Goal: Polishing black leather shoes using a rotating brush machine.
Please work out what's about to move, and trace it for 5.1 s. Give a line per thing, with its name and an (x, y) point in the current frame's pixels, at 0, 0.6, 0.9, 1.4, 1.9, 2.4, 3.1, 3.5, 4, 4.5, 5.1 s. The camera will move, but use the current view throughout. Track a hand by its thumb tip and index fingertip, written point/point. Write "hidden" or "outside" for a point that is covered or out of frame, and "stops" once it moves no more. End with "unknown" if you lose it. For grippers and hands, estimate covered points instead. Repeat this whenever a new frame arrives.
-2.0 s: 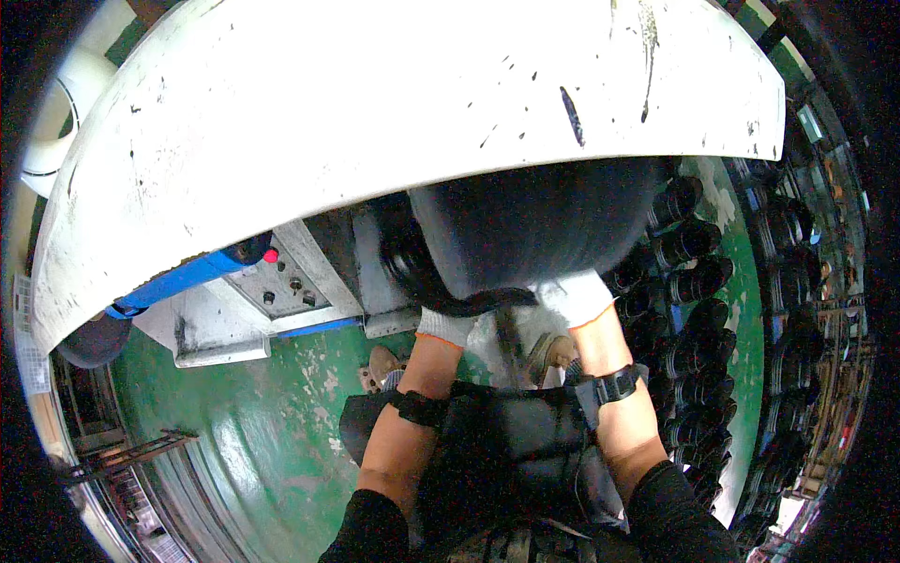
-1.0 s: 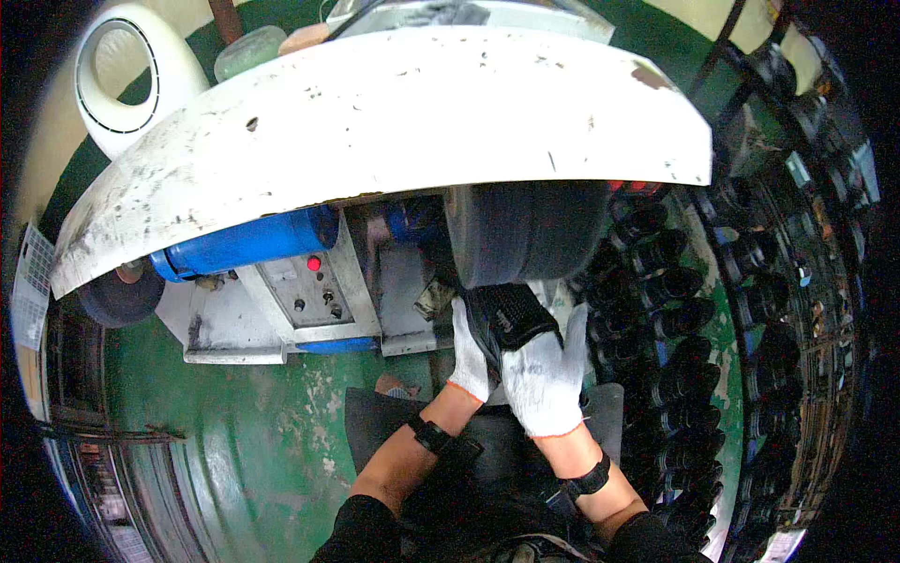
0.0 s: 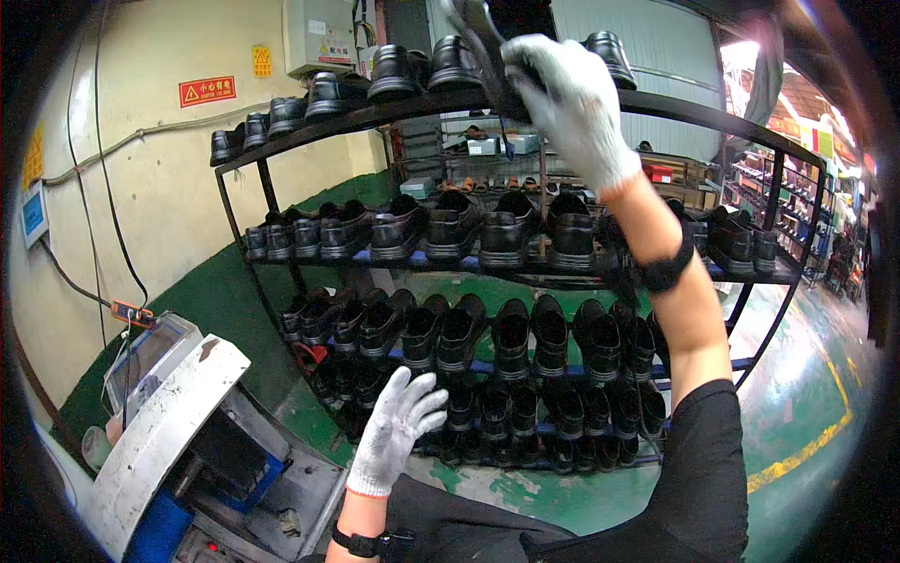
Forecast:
black leather shoe: (489, 49) (513, 61) stops
black leather shoe: (607, 59) (607, 65) (605, 176) (311, 506) (288, 504) (283, 507) (296, 525) (275, 513) (253, 496) (276, 491) (330, 293)
left hand: (379, 415)/(404, 368) (406, 414)/(427, 403) (403, 419)/(433, 409) (280, 509)/(292, 489) (244, 497)/(265, 476) (266, 504)/(265, 502) (253, 498)/(267, 482) (271, 504)/(276, 488) (230, 510)/(231, 494) (267, 502)/(280, 476) (261, 409)/(305, 344)
right hand: (516, 84)/(511, 63) (580, 40)/(592, 30) (512, 273)/(509, 266) (334, 508)/(337, 517) (284, 470)/(277, 473) (286, 477)/(273, 469) (311, 475)/(296, 468) (300, 469)/(290, 462) (267, 489)/(254, 475) (279, 468)/(269, 475) (441, 381)/(442, 358)

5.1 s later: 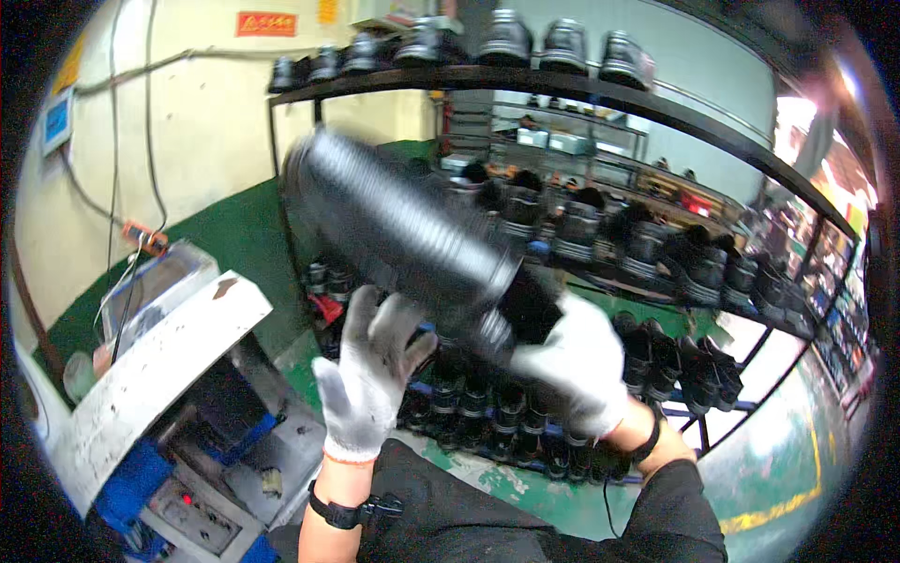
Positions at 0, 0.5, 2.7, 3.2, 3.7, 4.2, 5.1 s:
black leather shoe: (415, 242) (710, 85) hidden hidden hidden hidden hidden
black leather shoe: (771, 289) hidden (305, 472) (261, 456) (251, 452) (276, 468) (236, 445)
left hand: (309, 366)/(369, 296) (453, 385)/(469, 357) (283, 469)/(302, 450) (231, 449)/(244, 441) (243, 456)/(252, 444) (247, 446)/(262, 442) (215, 463)/(221, 446)
right hand: (518, 363)/(525, 339) (717, 80)/(721, 68) (332, 455)/(330, 470) (279, 436)/(271, 427) (277, 439)/(279, 428) (301, 431)/(289, 420) (262, 450)/(248, 433)

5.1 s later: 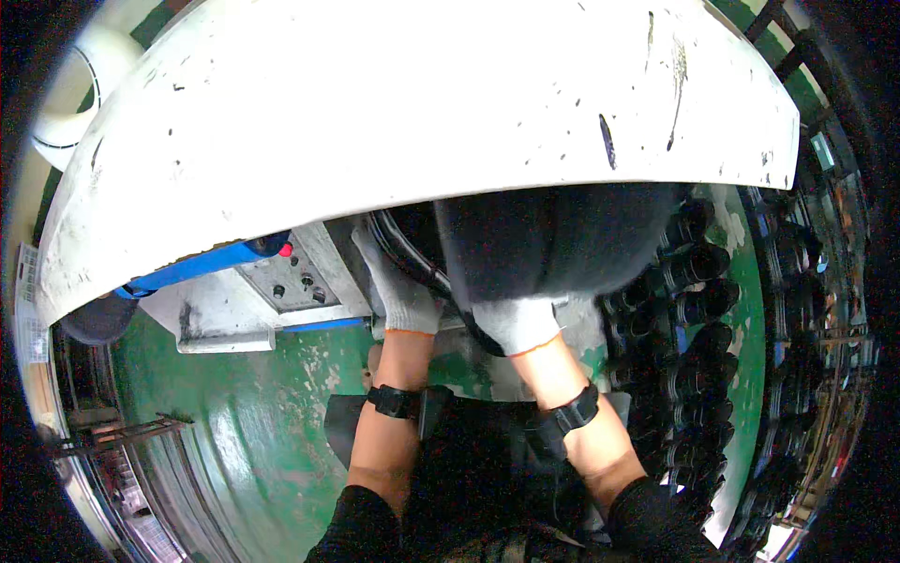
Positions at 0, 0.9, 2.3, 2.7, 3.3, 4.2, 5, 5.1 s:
black leather shoe: (439, 270) (558, 425) hidden hidden hidden hidden hidden hidden
black leather shoe: hidden hidden hidden outside (509, 360) (469, 284) (473, 315) (463, 309)
left hand: (367, 229)/(397, 202) (496, 322)/(601, 319) (702, 523)/(701, 517) (679, 513)/(679, 506) (444, 307)/(504, 287) (412, 233)/(443, 221) (520, 299)/(511, 252) (523, 277)/(521, 241)
right hand: (467, 269)/(467, 230) (557, 486)/(562, 443) unknown

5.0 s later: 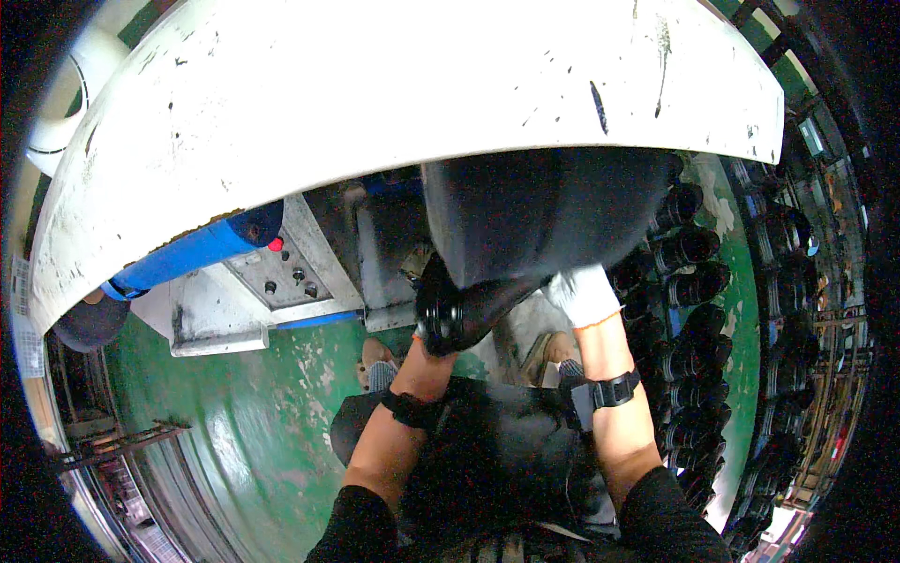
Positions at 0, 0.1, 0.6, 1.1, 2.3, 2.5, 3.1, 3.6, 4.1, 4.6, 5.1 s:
black leather shoe: (464, 307) (454, 302) (449, 270) (469, 320) hidden hidden hidden hidden hidden hidden hidden
black leather shoe: hidden hidden hidden hidden hidden hidden hidden (662, 516) (500, 335) (464, 289) (464, 321)
left hand: (511, 287)/(500, 242) (513, 266)/(509, 231) (377, 223)/(402, 191) (412, 261)/(467, 237) (725, 541)/(730, 523) (721, 516)/(720, 506) (689, 496)/(692, 491) (651, 455)/(674, 448) (429, 277)/(484, 263) (397, 212)/(406, 200) (400, 237)/(435, 234)
right hand: (547, 248)/(543, 226) (563, 258)/(557, 232) (479, 241)/(490, 203) (474, 314)/(471, 289) unknown

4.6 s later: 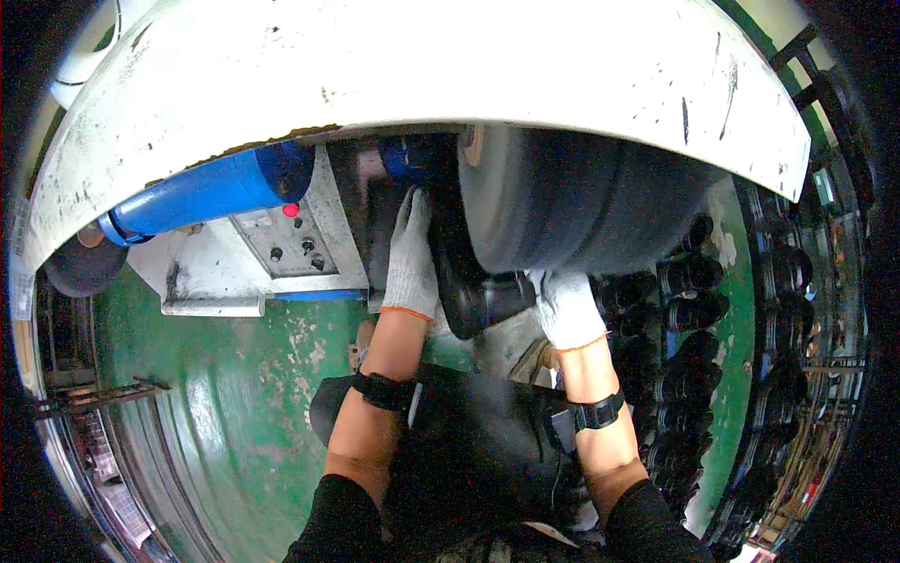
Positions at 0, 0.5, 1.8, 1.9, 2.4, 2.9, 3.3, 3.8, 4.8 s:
black leather shoe: (475, 281) (471, 313) (441, 235) (433, 234) (529, 310) (719, 535) hidden hidden hidden
left hand: (421, 194)/(429, 184) (420, 220)/(452, 223) (375, 189)/(416, 161) (369, 188)/(410, 159) (464, 267)/(522, 255) (723, 531)/(746, 483) (693, 546)/(694, 540) (669, 538)/(673, 527) (441, 230)/(500, 226)
right hand: (526, 249)/(534, 218) (506, 260)/(505, 238) (472, 240)/(479, 191) (473, 251)/(484, 199) (622, 324)/(543, 284) outside unknown

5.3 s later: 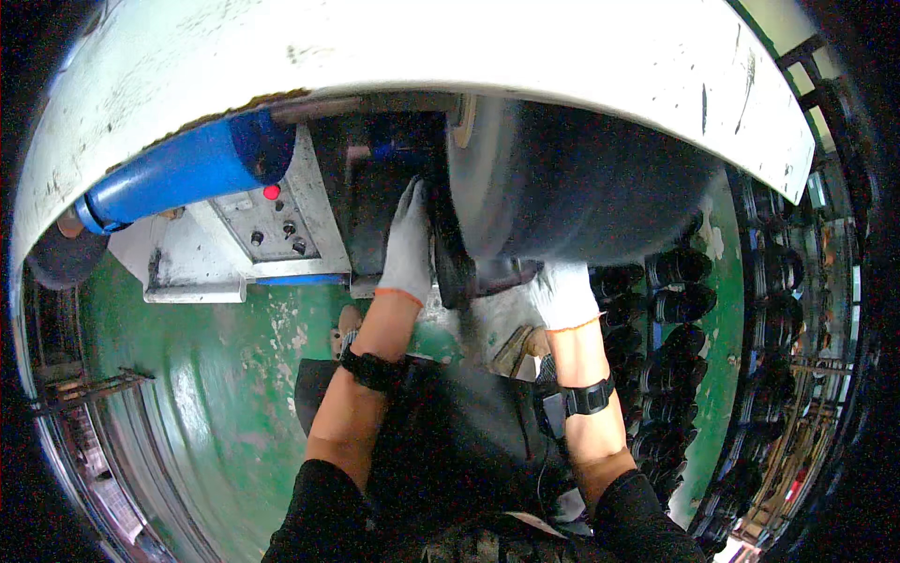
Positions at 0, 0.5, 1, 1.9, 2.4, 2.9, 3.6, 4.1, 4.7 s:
black leather shoe: (471, 270) (481, 325) (477, 272) (487, 282) (612, 405) hidden hidden hidden hidden
black leather shoe: hidden hidden hidden hidden hidden hidden hidden (540, 401) (492, 312)
left hand: (417, 185)/(439, 174) (424, 190)/(450, 193) (521, 236)/(518, 197) (422, 206)/(481, 197) (578, 325)/(627, 331) (694, 551)/(695, 535) (657, 504)/(655, 496) (479, 340)/(521, 326) (435, 223)/(478, 222)
right hand: (512, 249)/(519, 218) (530, 243)/(534, 216) (572, 236)/(564, 213) (516, 284)/(519, 266) (610, 480)/(614, 450) unknown

